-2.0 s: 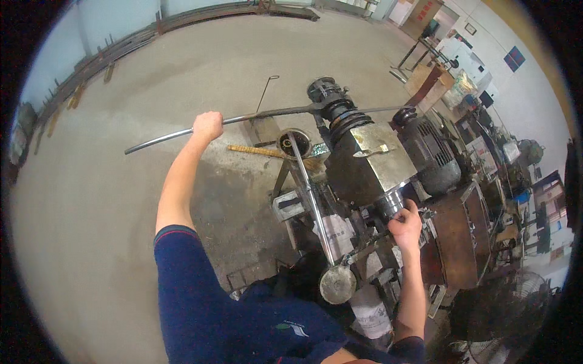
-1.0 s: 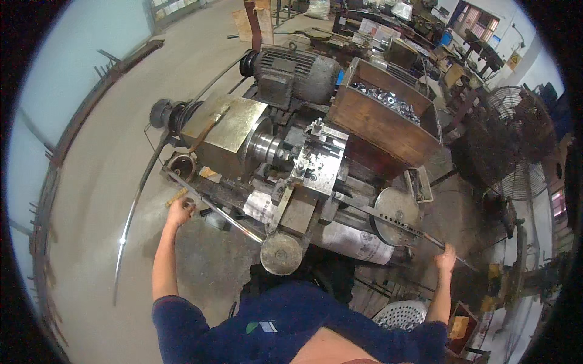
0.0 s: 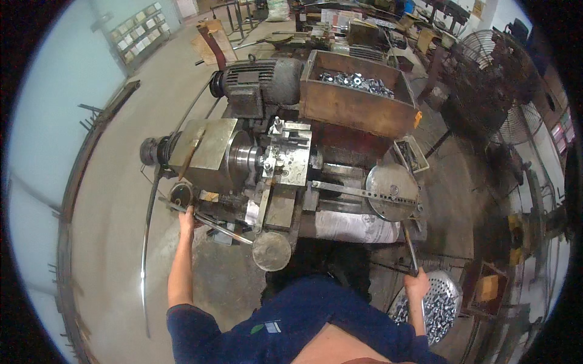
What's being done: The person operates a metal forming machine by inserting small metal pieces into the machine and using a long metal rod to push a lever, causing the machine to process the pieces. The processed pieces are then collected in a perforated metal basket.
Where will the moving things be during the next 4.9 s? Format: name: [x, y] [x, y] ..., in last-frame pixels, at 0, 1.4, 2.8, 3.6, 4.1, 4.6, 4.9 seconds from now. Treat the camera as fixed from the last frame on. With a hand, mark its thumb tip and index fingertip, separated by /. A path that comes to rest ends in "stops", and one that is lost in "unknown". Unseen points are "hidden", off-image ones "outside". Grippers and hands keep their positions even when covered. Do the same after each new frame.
long curved steel lever rod: [148, 227] [148, 227] [158, 233] [162, 228] stops
steel feed lever on disc: [414, 264] [454, 219] stops
small shiny metal piece: [261, 158] [261, 158] [283, 143] hidden hidden hidden hidden
small shiny metal piece: hidden hidden hidden hidden [392, 300] [399, 266] [300, 213]
left hand: [191, 204]/[194, 206] [223, 238]/[216, 234] [167, 262]/[161, 267] [246, 213]/[244, 215] [246, 214]/[244, 214] [248, 212]/[255, 208] [285, 210]/[301, 224]
right hand: [409, 277]/[416, 273] [402, 251]/[405, 242] [289, 146]/[294, 140] [428, 288]/[432, 284] [394, 301]/[398, 301] [397, 268]/[397, 267] [313, 238]/[302, 225]

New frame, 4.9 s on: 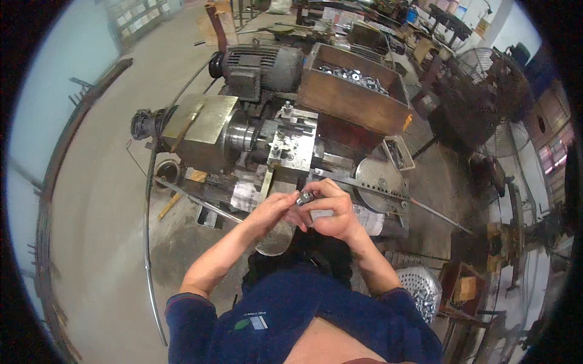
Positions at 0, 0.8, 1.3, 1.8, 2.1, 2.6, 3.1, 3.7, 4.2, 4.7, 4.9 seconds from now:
long curved steel lever rod: [147, 227] [147, 227] [145, 226] [116, 209] [117, 198] [127, 202] stops
steel feed lever on disc: [440, 216] [440, 216] [440, 216] [440, 216] [440, 216] [440, 216] [440, 219] [402, 258] [406, 248] [441, 211] [441, 212]
small shiny metal piece: [304, 197] [266, 148] [254, 143] [260, 141] stops
left hand: [293, 192]/[306, 208] [173, 213]/[168, 200] [157, 256]/[151, 258] [109, 240]/[107, 236] [109, 229]/[105, 225] [198, 225]/[195, 218] [175, 196]/[177, 199] [177, 188]/[178, 188] [175, 190]/[177, 195] [175, 200]/[177, 203] [198, 218]/[192, 217]
right hand: [319, 222]/[309, 209] [275, 159]/[270, 154] [259, 149]/[260, 147] [265, 151]/[267, 149] [267, 154]/[268, 149] [390, 191]/[389, 181] [433, 221]/[438, 216] [397, 267]/[402, 264] [404, 260]/[412, 256] [411, 218]/[426, 202] [392, 242]/[402, 229]

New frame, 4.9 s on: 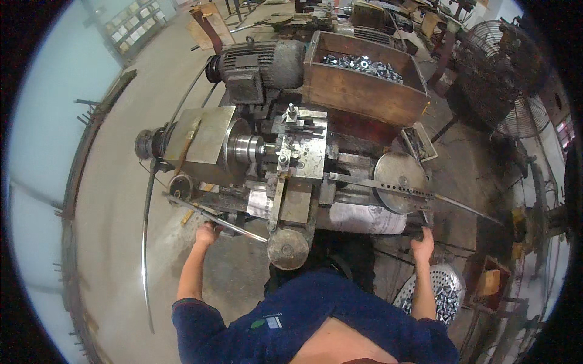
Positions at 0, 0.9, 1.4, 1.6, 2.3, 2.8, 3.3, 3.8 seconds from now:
long curved steel lever rod: [146, 218] [146, 218] [154, 231] [162, 227] [183, 227] stops
small shiny metal piece: hidden hidden hidden hidden hidden hidden [429, 295] [359, 222]
left hand: [217, 225]/[211, 225] [183, 222]/[179, 217] [162, 254]/[160, 264] [174, 262]/[168, 266] [247, 210]/[245, 202] [243, 204]/[240, 204] [244, 204]/[242, 201] [330, 214]/[332, 199]
right hand: [416, 240]/[426, 225] [324, 163]/[319, 146] [267, 165]/[267, 157] [281, 155]/[286, 148] [443, 212]/[447, 201] [419, 305]/[423, 303] [421, 304]/[425, 301] [366, 250]/[362, 233]

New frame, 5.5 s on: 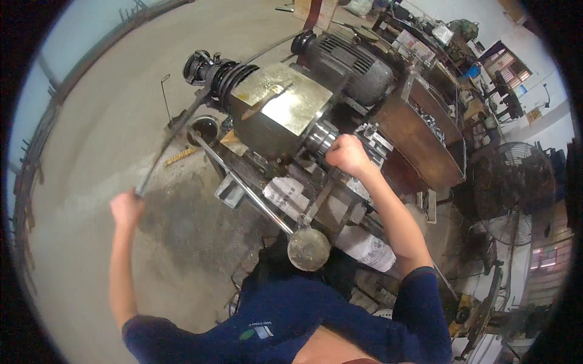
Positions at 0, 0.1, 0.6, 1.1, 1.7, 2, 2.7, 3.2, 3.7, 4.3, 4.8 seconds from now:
long curved steel lever rod: [151, 169] [136, 155] [137, 146] [137, 146] [137, 146] [137, 146] [137, 146] [137, 146] [137, 146] [137, 146] [141, 158]
steel feed lever on disc: [445, 274] [445, 274] [445, 274] [445, 274] [436, 271] [411, 296] [394, 299] [438, 277] stops
sliding steel tool carriage: [372, 150] [372, 150] [372, 150] [372, 150] [372, 150] [362, 164] stops
left hand: [135, 199]/[131, 197] [118, 181]/[115, 179] [160, 167]/[156, 162] [213, 192]/[215, 185] [208, 178]/[207, 175] [214, 150]/[214, 157] [214, 153]/[214, 157] [220, 153]/[220, 161] [221, 191]/[213, 186] [218, 195]/[213, 187] [128, 176]/[127, 182]
right hand: [331, 157]/[333, 156] [332, 156]/[333, 154] [370, 188]/[371, 175] [425, 258]/[426, 252] [428, 271]/[435, 267] [406, 296]/[411, 293] [386, 306]/[389, 305] [428, 275]/[440, 269] [379, 287]/[387, 280] [412, 241]/[417, 229] [327, 160]/[329, 154]

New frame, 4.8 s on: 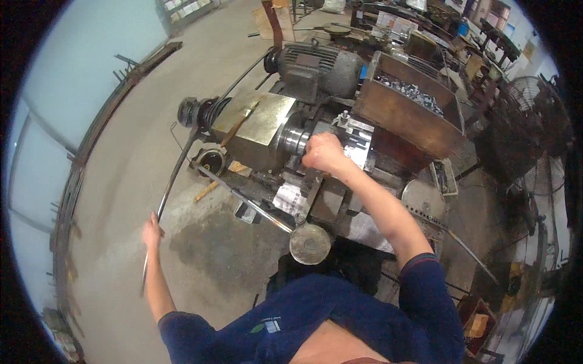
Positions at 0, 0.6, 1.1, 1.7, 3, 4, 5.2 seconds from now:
long curved steel lever rod: [166, 196] [186, 199] [221, 198] [221, 198] [221, 198] [185, 205] [168, 188]
small shiny metal piece: [308, 146] [340, 136] hidden hidden hidden hidden hidden
small shiny metal piece: hidden hidden hidden [399, 320] [347, 208] [317, 145] [313, 147]
left hand: [155, 211]/[156, 216] [189, 231]/[180, 237] [269, 196]/[267, 187] [276, 199]/[276, 195] [348, 214]/[341, 211] [179, 235]/[173, 236] [227, 203]/[226, 198]
right hand: [313, 160]/[316, 154] [346, 144]/[351, 140] [446, 189]/[451, 170] [400, 322]/[404, 322] [356, 234]/[349, 219] [315, 148]/[322, 148] [459, 250]/[465, 240]

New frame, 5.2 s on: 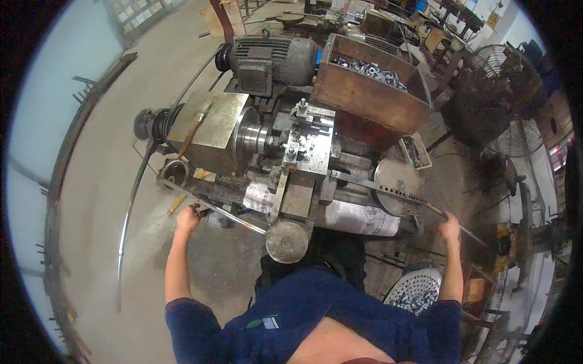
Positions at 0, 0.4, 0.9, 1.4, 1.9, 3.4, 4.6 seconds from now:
steel feed lever on disc: [455, 224] [442, 247] [414, 262] [451, 232] [457, 223] stops
left hand: [197, 213]/[195, 207] [186, 186]/[188, 191] [187, 186]/[188, 188] [190, 186]/[194, 194] [211, 216]/[202, 217] [135, 227]/[131, 231] [247, 209]/[247, 197]
right hand: [440, 221]/[445, 210] [436, 249]/[440, 246] [408, 270]/[414, 266] [443, 231]/[453, 220] [404, 247]/[412, 236] [272, 154]/[275, 148] [423, 211]/[427, 198]

